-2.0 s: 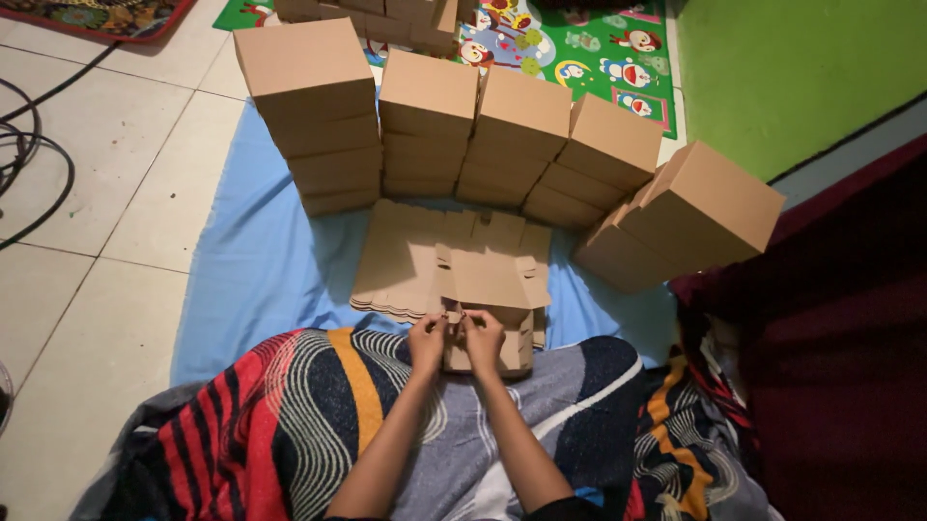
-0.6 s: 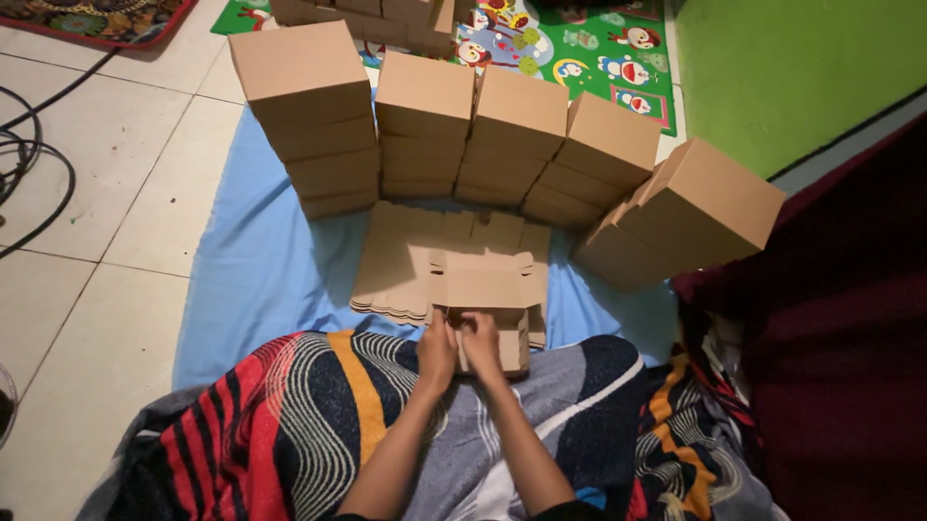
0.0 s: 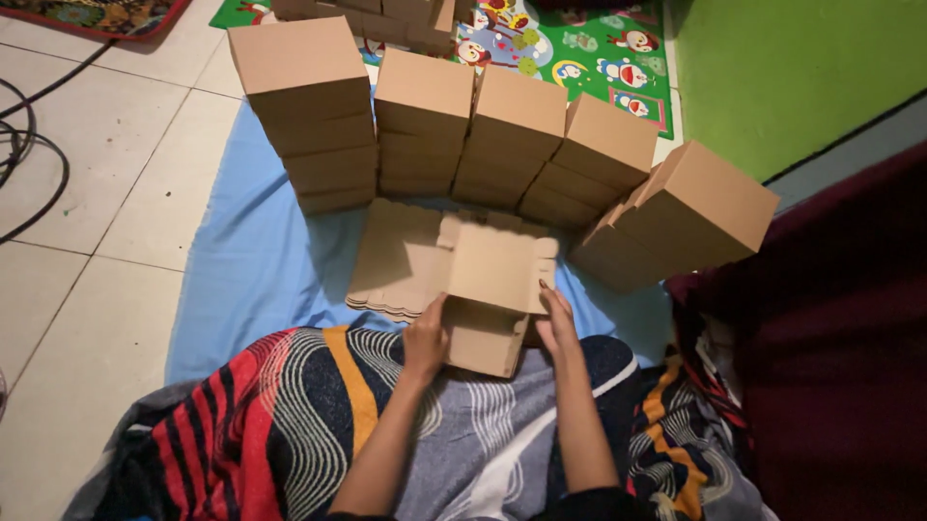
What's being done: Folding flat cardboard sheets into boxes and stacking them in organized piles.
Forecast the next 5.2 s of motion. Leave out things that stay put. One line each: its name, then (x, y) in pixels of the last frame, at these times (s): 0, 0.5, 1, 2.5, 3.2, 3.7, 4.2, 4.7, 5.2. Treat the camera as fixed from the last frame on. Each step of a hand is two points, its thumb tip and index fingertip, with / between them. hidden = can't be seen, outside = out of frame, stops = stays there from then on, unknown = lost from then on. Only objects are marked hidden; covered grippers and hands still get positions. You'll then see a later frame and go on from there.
brown cardboard box: (490, 304) (465, 304) (444, 304) (445, 307) (442, 301) (443, 304) (442, 301) (449, 303) (471, 305)
left hand: (438, 324)/(446, 292) (472, 325)/(451, 309) (472, 331)/(471, 333) (476, 342)/(485, 334) (484, 344)/(491, 337) (484, 345)/(491, 333) (482, 341)/(487, 329) (493, 349)/(492, 329) (427, 301)/(398, 282)
right hand: (544, 287)/(543, 281) (510, 317)/(520, 306) (496, 326)/(493, 326) (499, 335)/(499, 337) (499, 334)/(496, 335) (505, 336)/(503, 336) (499, 337)/(495, 336) (491, 337)/(510, 329) (533, 323)/(542, 318)

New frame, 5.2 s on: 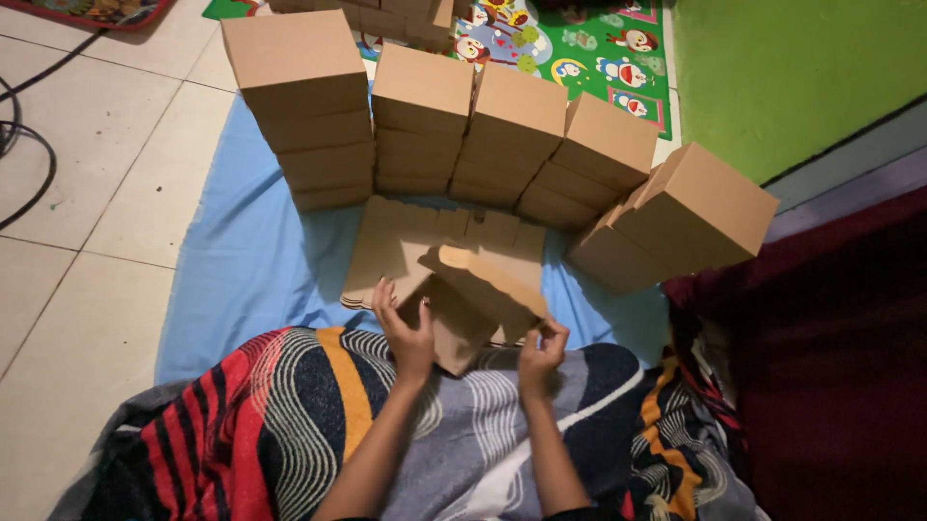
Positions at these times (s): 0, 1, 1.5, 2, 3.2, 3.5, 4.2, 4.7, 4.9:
brown cardboard box: (471, 308) (493, 320) (497, 319) (499, 319) (499, 319) (501, 319) (500, 319) (491, 321) (477, 318)
left hand: (426, 304)/(398, 284) (452, 311)/(451, 308) (453, 312)/(464, 313) (464, 319)/(466, 320) (469, 322)/(469, 322) (468, 323)/(475, 322) (476, 328)/(467, 303) (456, 333)/(463, 300) (433, 332)/(436, 297)
right hand: (533, 328)/(542, 323) (468, 322)/(475, 313) (483, 332)/(488, 336) (477, 327)/(474, 329) (477, 335)/(477, 333) (480, 338)/(483, 334) (474, 350)/(493, 329) (513, 350)/(521, 333) (546, 323)/(541, 325)

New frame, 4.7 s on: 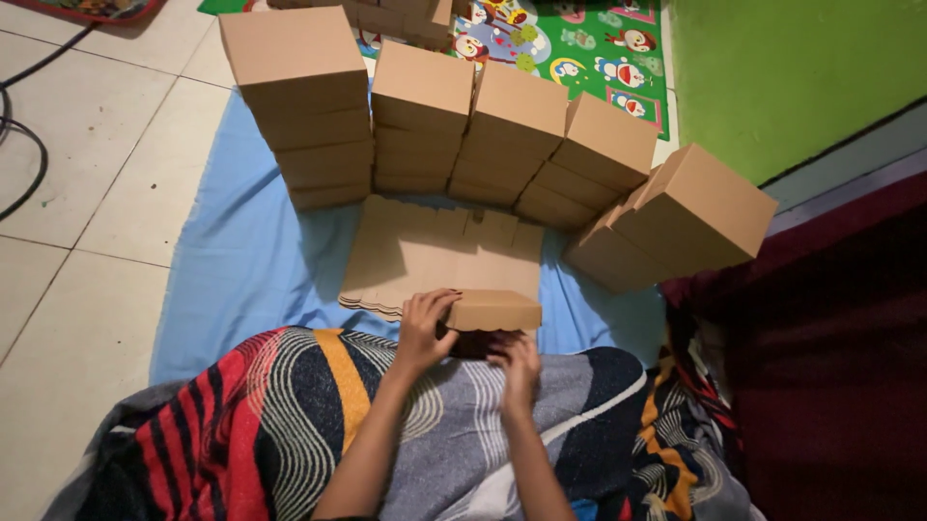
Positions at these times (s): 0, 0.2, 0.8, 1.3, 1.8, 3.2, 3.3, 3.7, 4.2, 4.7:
brown cardboard box: (488, 317) (473, 314) (473, 314) (469, 318) (467, 317) (479, 300) (479, 300) (494, 293) (590, 114) (594, 120)
left hand: (453, 330)/(460, 296) (430, 328)/(433, 293) (454, 315)/(427, 302) (441, 331)/(417, 307) (440, 324)/(419, 309) (441, 301)/(436, 286) (443, 302)/(437, 286) (423, 310)/(404, 292) (423, 313)/(385, 288) (425, 310)/(386, 291)
right hand: (509, 346)/(517, 330) (542, 320)/(537, 321) (514, 321)/(520, 320) (503, 332)/(516, 323) (493, 331)/(508, 325) (515, 320)/(516, 304) (513, 319)/(516, 305) (536, 319)/(533, 311) (641, 151)/(626, 167) (620, 126)/(598, 138)

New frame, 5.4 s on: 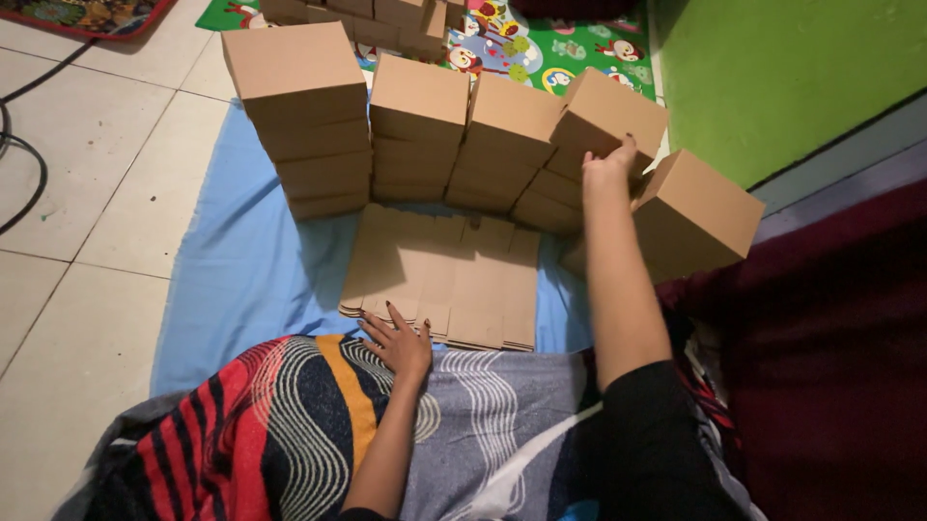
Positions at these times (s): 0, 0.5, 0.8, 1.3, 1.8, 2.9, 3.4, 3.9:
brown cardboard box: (610, 122) (621, 139) stops
left hand: (427, 323)/(388, 305) (404, 317)/(358, 305) (397, 327)/(357, 312) (393, 328)/(366, 310) (389, 324)/(362, 305) (398, 319)/(362, 298) (405, 326)/(381, 307) (457, 348)/(454, 326)
right hand: (636, 125)/(623, 143) (513, 307)/(528, 289) (487, 360)/(492, 329) (486, 353)/(485, 331) (485, 358)/(488, 332) (485, 355)/(484, 333) (487, 352)/(483, 336) (491, 342)/(484, 334)

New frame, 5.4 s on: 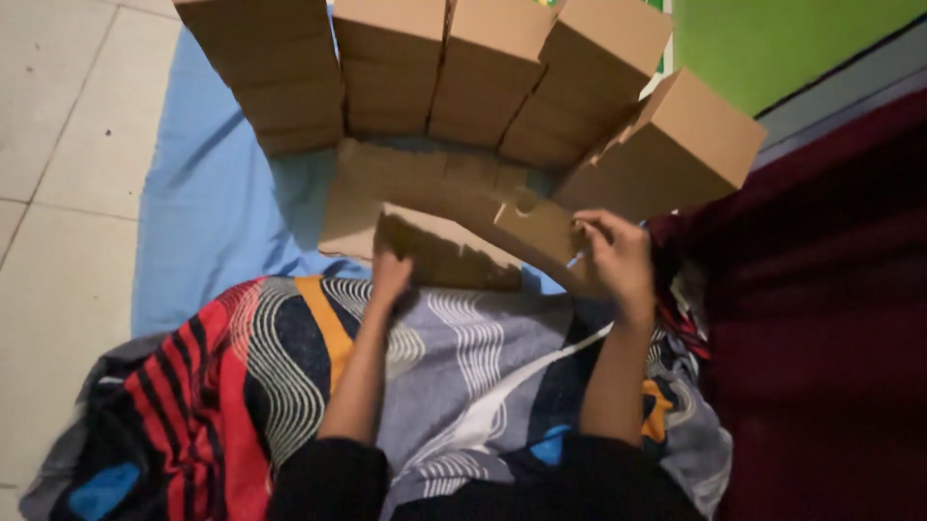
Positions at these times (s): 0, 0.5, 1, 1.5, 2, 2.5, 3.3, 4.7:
flat die-cut cardboard sheet: (485, 239) (513, 231) (456, 261) (459, 256) (459, 258) (500, 213) (444, 337) (452, 316)
flat die-cut cardboard sheet: hidden hidden hidden hidden hidden (425, 257) (419, 198) (419, 198)
left hand: (410, 262)/(399, 252) (432, 252)/(422, 227) (431, 252)/(421, 246) (462, 294)/(452, 292) (448, 299)/(456, 300) (434, 307)/(446, 312) (381, 291)/(386, 296) (379, 263)/(371, 255)
right hand: (583, 230)/(572, 222) (605, 243)/(596, 237) (460, 331)/(461, 324) (460, 326)/(457, 320) (487, 294)/(481, 288) (595, 269)/(581, 265) (531, 313)/(543, 293) (556, 296)/(578, 275)

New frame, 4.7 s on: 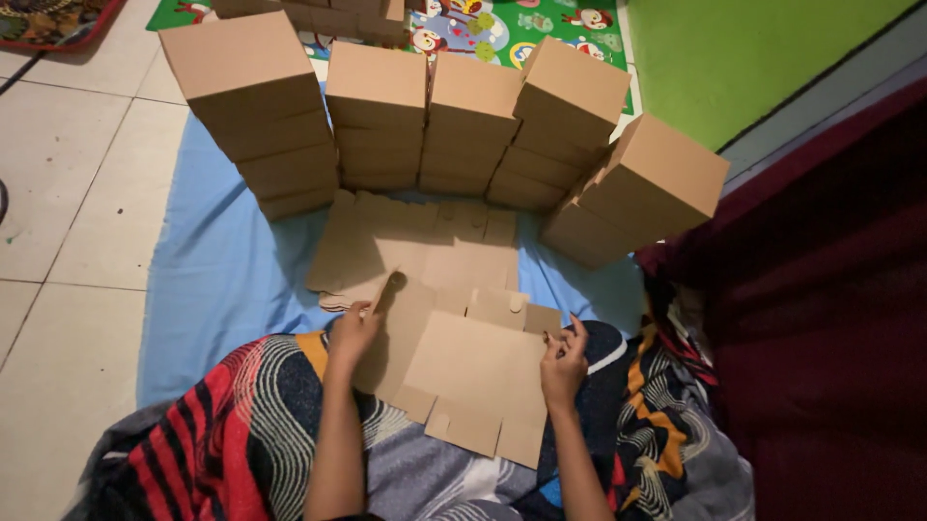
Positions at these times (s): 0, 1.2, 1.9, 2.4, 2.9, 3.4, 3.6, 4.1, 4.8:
flat die-cut cardboard sheet: (452, 365) (454, 368) (447, 361) (448, 353) (461, 288) (472, 256) (466, 257) (470, 260) (471, 263)
left hand: (379, 317)/(372, 309) (384, 333)/(364, 322) (337, 327)/(317, 327) (355, 335)/(359, 308) (428, 220)/(416, 206) (405, 318)/(401, 319) (398, 317)/(399, 319) (413, 308)/(409, 302) (418, 304)/(417, 305)
right hand: (551, 339)/(570, 317) (547, 335)/(557, 322) (531, 332)/(546, 326) (542, 330)/(542, 330) (523, 323)/(532, 321) (504, 321)/(516, 311) (511, 318)/(523, 311) (475, 319)/(504, 303) (451, 322)/(444, 321)

